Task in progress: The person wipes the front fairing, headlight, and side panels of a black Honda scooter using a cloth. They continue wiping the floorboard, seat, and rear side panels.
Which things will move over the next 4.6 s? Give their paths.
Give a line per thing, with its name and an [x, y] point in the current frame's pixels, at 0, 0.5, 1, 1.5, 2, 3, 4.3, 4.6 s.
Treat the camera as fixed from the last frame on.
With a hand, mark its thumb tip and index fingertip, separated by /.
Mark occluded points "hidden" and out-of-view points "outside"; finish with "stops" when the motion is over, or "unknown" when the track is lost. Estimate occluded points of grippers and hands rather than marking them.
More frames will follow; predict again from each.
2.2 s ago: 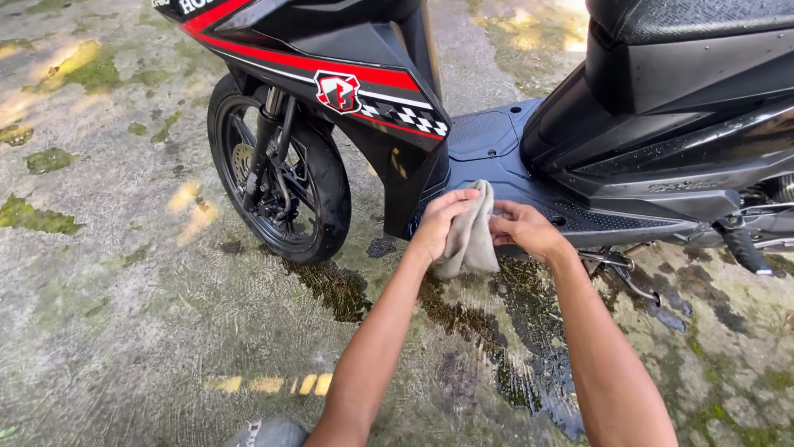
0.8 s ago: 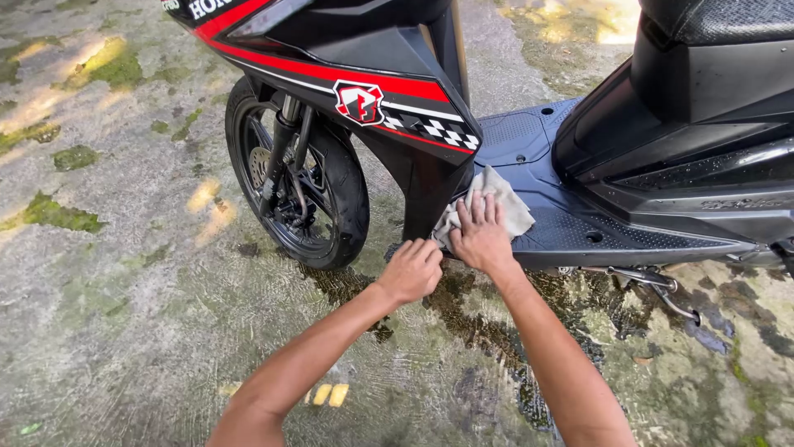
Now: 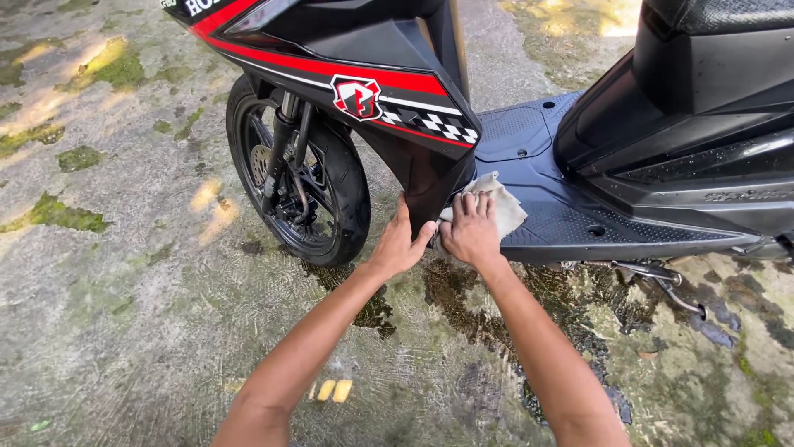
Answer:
light grey wiping cloth: [489, 209] [484, 230] [483, 217] [542, 227] [477, 225] [602, 234] [521, 264] [622, 263]
right hand: [448, 223]/[457, 196] [475, 258]/[464, 238] [451, 243]/[450, 214] [533, 262]/[523, 221] [450, 257]/[454, 218] [559, 245]/[618, 226] [482, 246]/[486, 248] [574, 238]/[565, 259]

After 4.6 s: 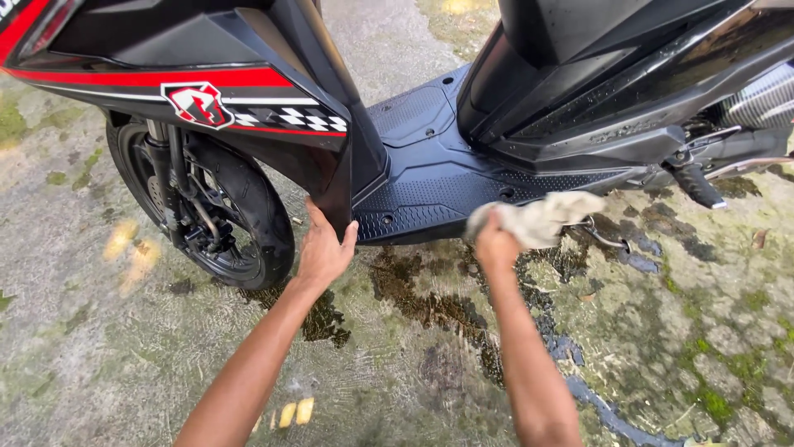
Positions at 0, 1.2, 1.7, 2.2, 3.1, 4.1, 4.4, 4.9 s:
light grey wiping cloth: [537, 219] [467, 231] [435, 191] [461, 176] [467, 192] [446, 203] [508, 195] [423, 173]
left hand: [353, 224]/[310, 198] [347, 218]/[306, 198] [342, 217]/[300, 198] [343, 218]/[302, 198] [385, 244]/[376, 216] [389, 256]/[378, 214] [408, 253]/[385, 214] [408, 257]/[383, 217]
right hand: [488, 204]/[489, 226] [469, 248]/[457, 228] [391, 225]/[409, 202] [447, 188]/[445, 168] [447, 212]/[442, 185] [429, 233]/[415, 205] [494, 224]/[485, 197] [399, 184]/[398, 163]

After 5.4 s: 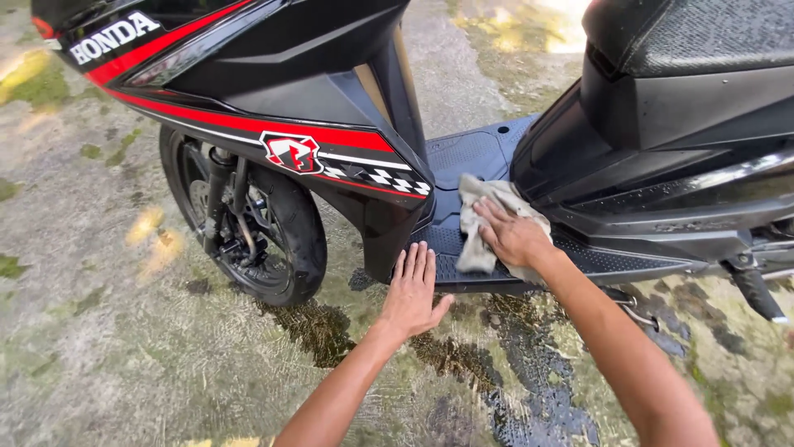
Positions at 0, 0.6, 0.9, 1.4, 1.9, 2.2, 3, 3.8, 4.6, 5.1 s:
light grey wiping cloth: [494, 223] [431, 85] [433, 169] [432, 107] [435, 169] [442, 103] outside [461, 3] [485, 109] [454, 187]
left hand: [450, 298]/[430, 253] [431, 271]/[438, 258] [427, 188]/[396, 154] [425, 129]/[381, 74] [425, 129]/[387, 68] [423, 132]/[375, 71] [422, 143]/[343, 92] [401, 151]/[355, 98] [392, 154]/[350, 90] [388, 153]/[347, 94]
right hand: [480, 230]/[474, 208] [428, 124]/[423, 82] [428, 178]/[436, 152] [419, 121]/[423, 79] [425, 180]/[435, 150] [430, 117]/[432, 75] outside [431, 28]/outside [462, 150]/[469, 146] [451, 172]/[447, 161]

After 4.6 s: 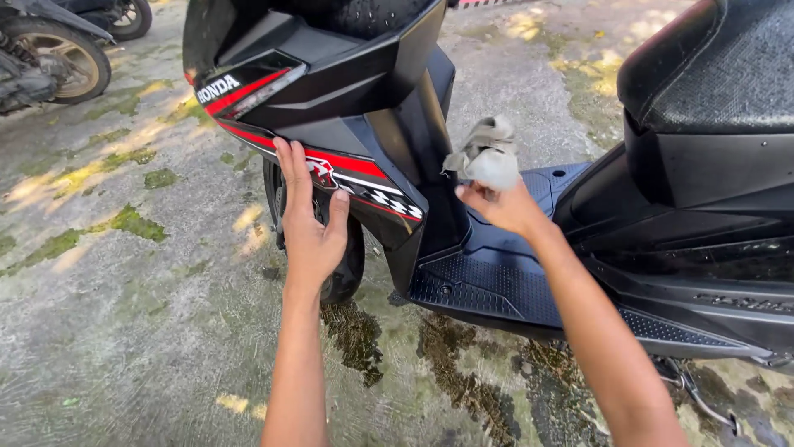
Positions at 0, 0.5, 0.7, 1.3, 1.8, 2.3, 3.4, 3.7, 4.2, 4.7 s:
light grey wiping cloth: [485, 155] [469, 226] [469, 240] [435, 162] [436, 264] [410, 108] [481, 206] [497, 222] [538, 273] [484, 209]
right hand: [457, 193]/[469, 189] [463, 212]/[469, 200] [468, 259]/[471, 232] [429, 213]/[418, 187] [446, 278]/[432, 270] [422, 154]/[407, 107] [486, 233]/[475, 202] [490, 239]/[490, 220] [529, 286]/[531, 267] [473, 229]/[467, 210]

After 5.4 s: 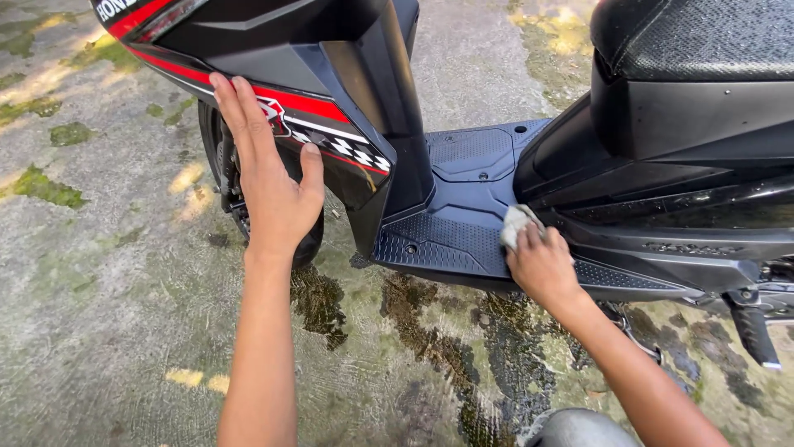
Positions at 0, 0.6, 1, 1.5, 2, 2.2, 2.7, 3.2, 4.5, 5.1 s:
light grey wiping cloth: [520, 226] [417, 231] [457, 229] [597, 272] [491, 211] [501, 215] [535, 169] outside outside outside
right hand: [511, 249]/[527, 235] [405, 258]/[404, 234] [455, 259]/[454, 239] [598, 299]/[590, 283] [476, 208]/[495, 197] [500, 236]/[506, 231] [530, 157]/[535, 159] outside outside outside

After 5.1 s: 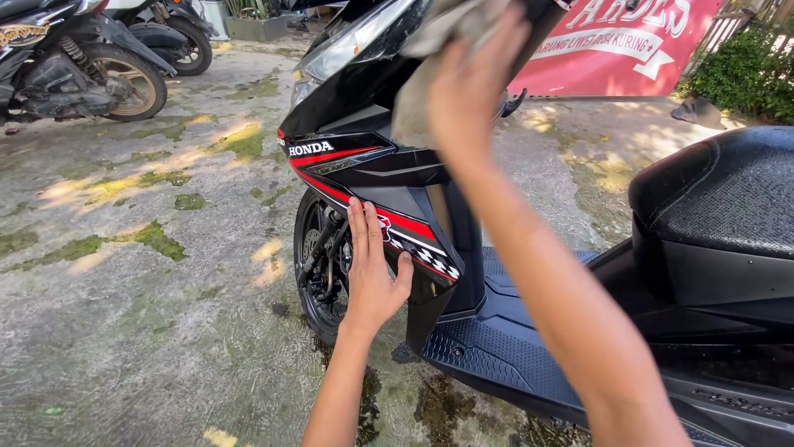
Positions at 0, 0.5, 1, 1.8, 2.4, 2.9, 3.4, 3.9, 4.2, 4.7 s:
light grey wiping cloth: [437, 56] [466, 50] [457, 48] [570, 75] [645, 307] [652, 338] [608, 356] [645, 354] [646, 362] [585, 351]
left hand: [402, 257]/[368, 205] [402, 256]/[367, 204] [413, 252]/[367, 207] [409, 259]/[372, 208] [416, 260]/[382, 217] [501, 302]/[509, 282] [606, 365]/[574, 309] [603, 370]/[605, 369] [586, 329]/[559, 336] [559, 275]/[548, 287]
right hand: [459, 46]/[512, 10] [480, 44]/outside [498, 65]/[479, 26] [589, 69]/[590, 44] [620, 330]/[619, 322] [663, 348]/[654, 338] [633, 312]/[617, 315] [678, 311]/[671, 319] [714, 311]/[710, 306] [660, 330]/[644, 341]

